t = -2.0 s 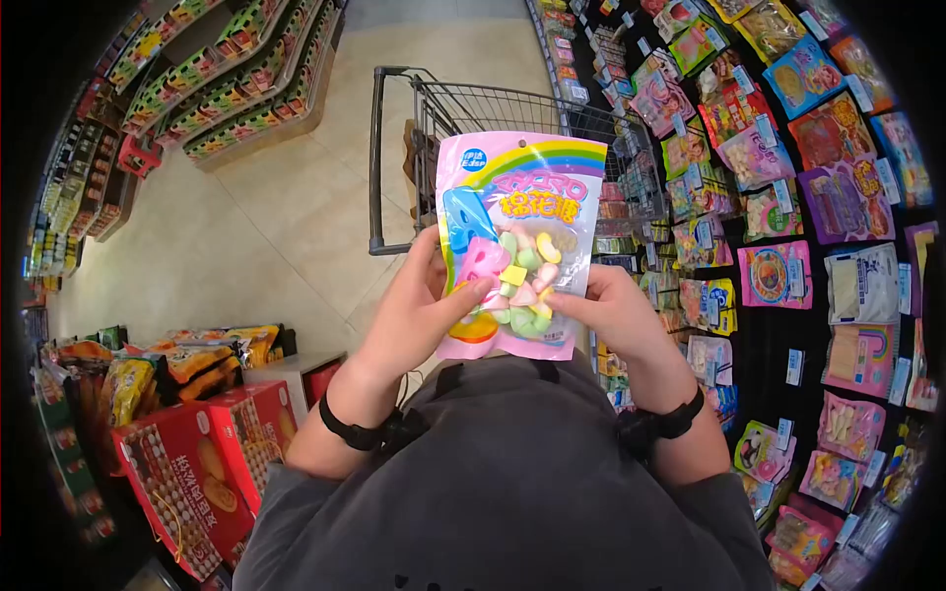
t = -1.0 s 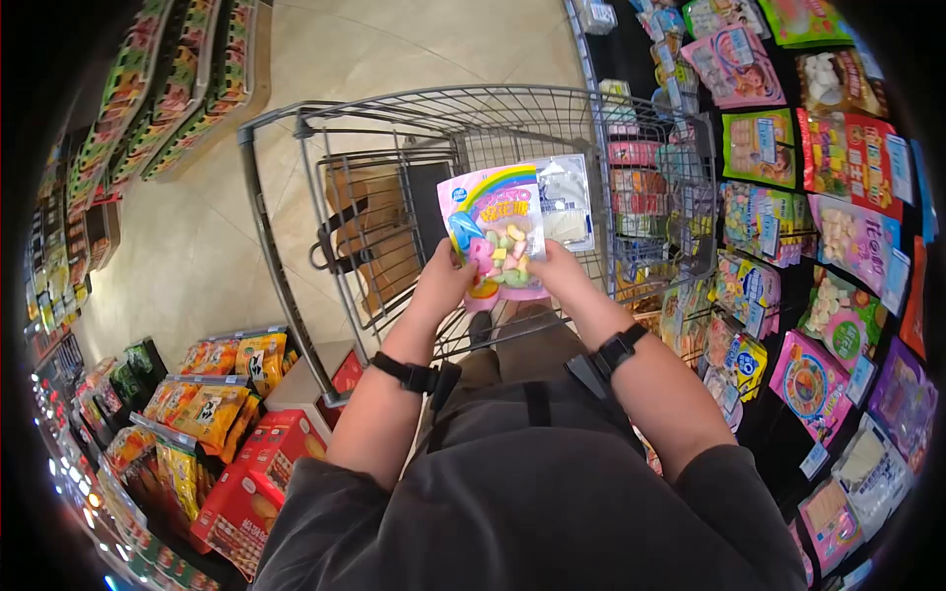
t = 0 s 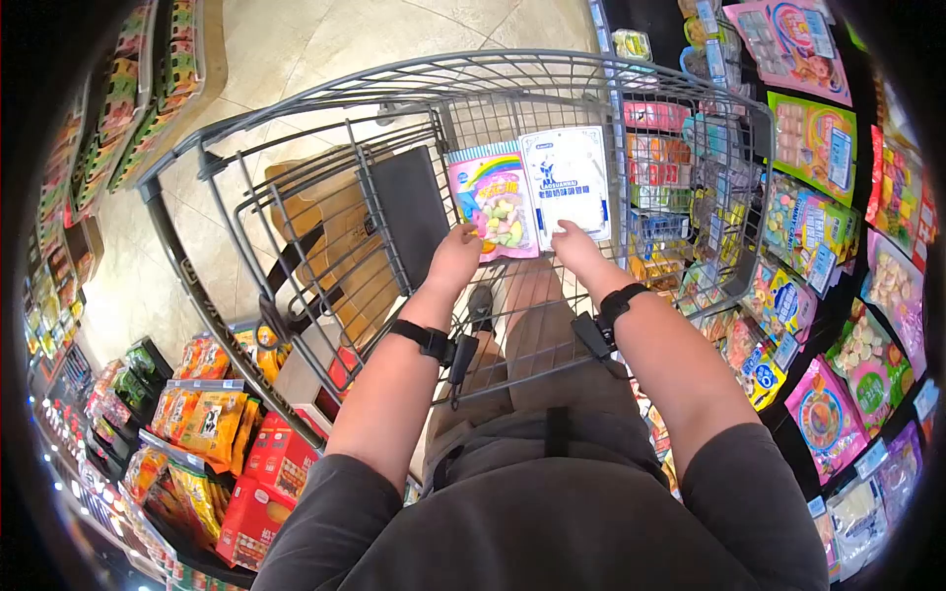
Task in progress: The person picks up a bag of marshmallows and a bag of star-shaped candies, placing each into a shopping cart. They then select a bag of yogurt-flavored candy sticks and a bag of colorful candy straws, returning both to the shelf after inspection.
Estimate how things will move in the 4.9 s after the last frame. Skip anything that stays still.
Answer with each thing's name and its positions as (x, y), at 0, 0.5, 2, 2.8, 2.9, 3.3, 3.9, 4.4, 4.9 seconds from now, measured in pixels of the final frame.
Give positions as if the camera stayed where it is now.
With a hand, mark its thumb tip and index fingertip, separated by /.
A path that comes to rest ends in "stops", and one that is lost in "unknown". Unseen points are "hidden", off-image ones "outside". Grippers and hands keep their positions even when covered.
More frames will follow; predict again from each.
pink rainbow marshmallow bag: (761, 575) (761, 575) (761, 575) (761, 575) (761, 575) (759, 574) (761, 574) outside outside
left hand: (476, 238)/(468, 227) (398, 367)/(402, 339) (678, 560)/(684, 551) (731, 582)/(744, 580) (736, 582)/(750, 579) (754, 576)/(768, 571) (749, 580)/(762, 574) outside outside
right hand: (554, 238)/(555, 224) (588, 288)/(577, 266) (656, 583)/(663, 578) outside/(694, 590) outside (719, 590)/(735, 589) (733, 580)/(745, 576) outside outside

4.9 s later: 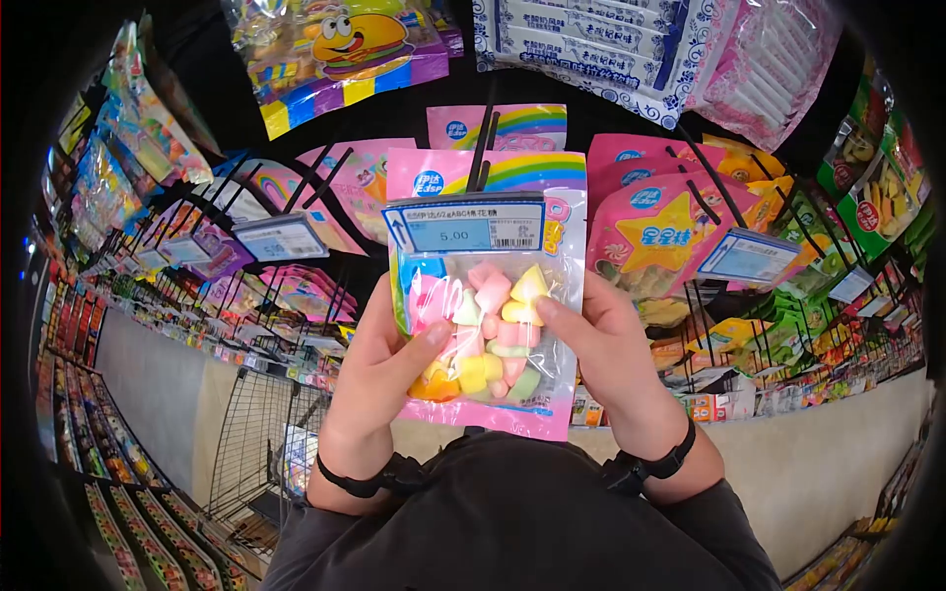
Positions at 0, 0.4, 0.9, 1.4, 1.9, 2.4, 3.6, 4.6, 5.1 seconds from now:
pink rainbow marshmallow bag: (486, 293) (478, 338) (499, 397) (427, 456) (252, 521) (217, 554) (208, 490) (301, 481) (303, 479)
left hand: (447, 324)/(439, 265) (437, 387)/(422, 318) (477, 457)/(456, 398) (403, 502)/(384, 457) (246, 553)/(228, 523) (219, 582)/(206, 560) (201, 504)/(201, 498) (295, 492)/(302, 493) (249, 506)/(253, 502)
right hand: (541, 307)/(525, 276) (536, 357)/(518, 323) (531, 423)/(515, 396) (451, 480)/(437, 457) (267, 537)/(260, 522) (222, 563)/(220, 554) (209, 492)/(210, 492) (308, 473)/(313, 470) (271, 475)/(276, 474)

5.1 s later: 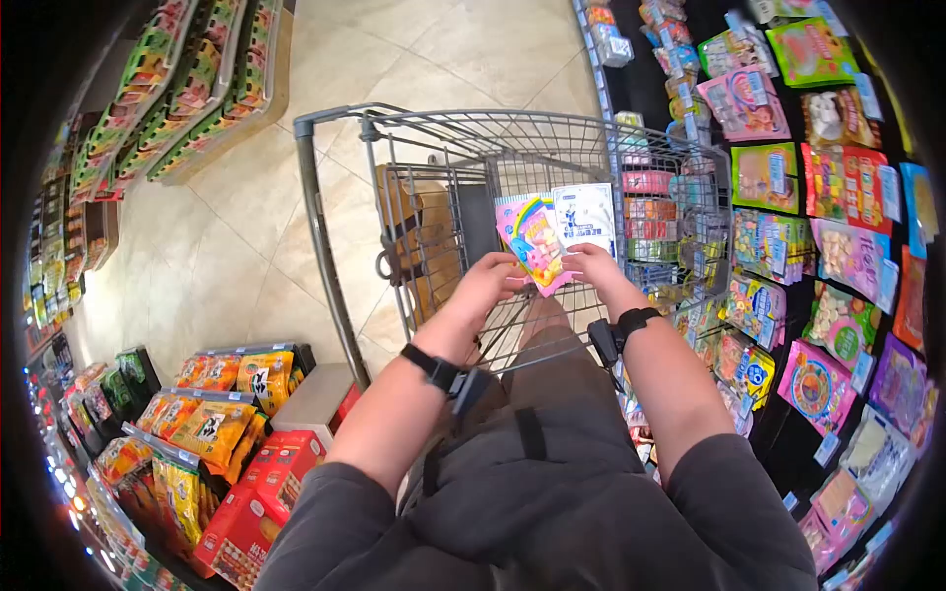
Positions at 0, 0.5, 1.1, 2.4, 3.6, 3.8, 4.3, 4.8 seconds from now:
left hand: (511, 267)/(518, 261) (373, 346)/(387, 329) (578, 406)/(591, 394) outside/(706, 590) outside outside outside outside
right hand: (570, 257)/(566, 251) (659, 390)/(652, 376) (669, 502)/(667, 491) outside outside outside outside outside

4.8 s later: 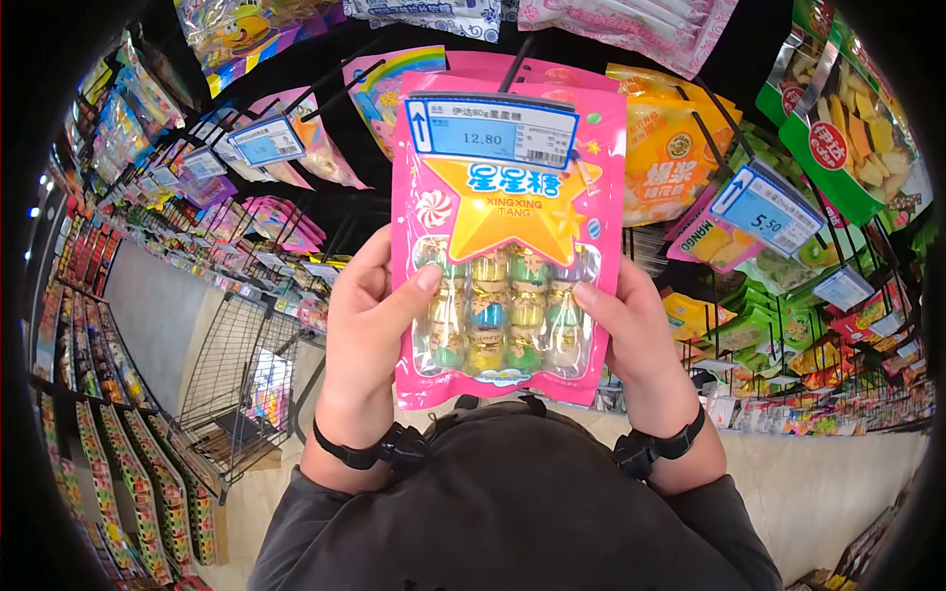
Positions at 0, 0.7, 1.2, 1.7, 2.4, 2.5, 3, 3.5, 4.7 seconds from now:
pink star candy bag: (508, 241) (489, 262) (432, 284) (263, 352) (166, 432) (165, 438) (157, 427) (153, 381) (251, 396)
left hand: (436, 271)/(434, 222) (410, 326)/(401, 269) (371, 348)/(369, 301) (234, 403)/(232, 369) (157, 468)/(155, 451) (156, 474)/(154, 458) (151, 460)/(151, 449) (144, 408)/(144, 402) (237, 408)/(242, 407)
right hand: (576, 288)/(562, 251) (555, 335)/(544, 281) (498, 327)/(484, 298) (289, 376)/(289, 349) (170, 429)/(171, 419) (168, 432)/(168, 425) (159, 417)/(160, 414) (152, 370)/(154, 369) (262, 388)/(264, 388)

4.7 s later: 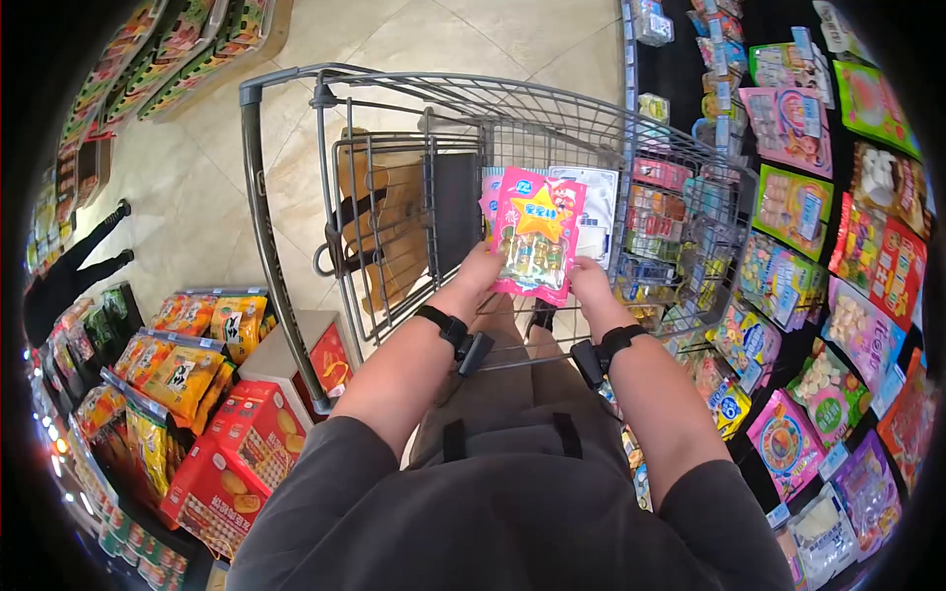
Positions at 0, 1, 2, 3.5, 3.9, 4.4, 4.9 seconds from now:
pink star candy bag: (538, 233) (519, 221) stops
left hand: (514, 256)/(514, 245) (490, 273)/(497, 265) (458, 537)/(466, 523) (578, 584)/(584, 580) outside/(580, 589) outside outside
right hand: (567, 269)/(564, 261) (560, 277)/(555, 281) (700, 476)/(698, 467) outside outside outside outside

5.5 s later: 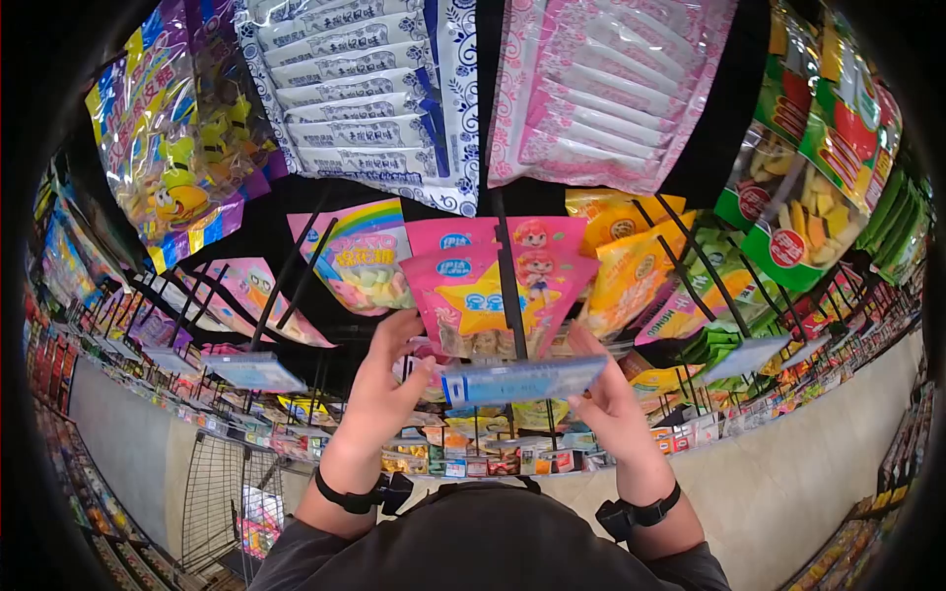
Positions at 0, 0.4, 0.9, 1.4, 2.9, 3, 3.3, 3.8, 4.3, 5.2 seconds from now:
pink star candy bag: (497, 306) (498, 325) (507, 371) (543, 462) outside outside outside hidden hidden hidden
left hand: (427, 362)/(412, 312) (449, 356)/(436, 316) (471, 419)/(459, 377) (511, 531)/(480, 475) outside outside outside unknown
right hand: (572, 401)/(584, 331) (554, 388)/(552, 349) (561, 429)/(550, 394) (610, 473)/(584, 444) outside outside outside unknown

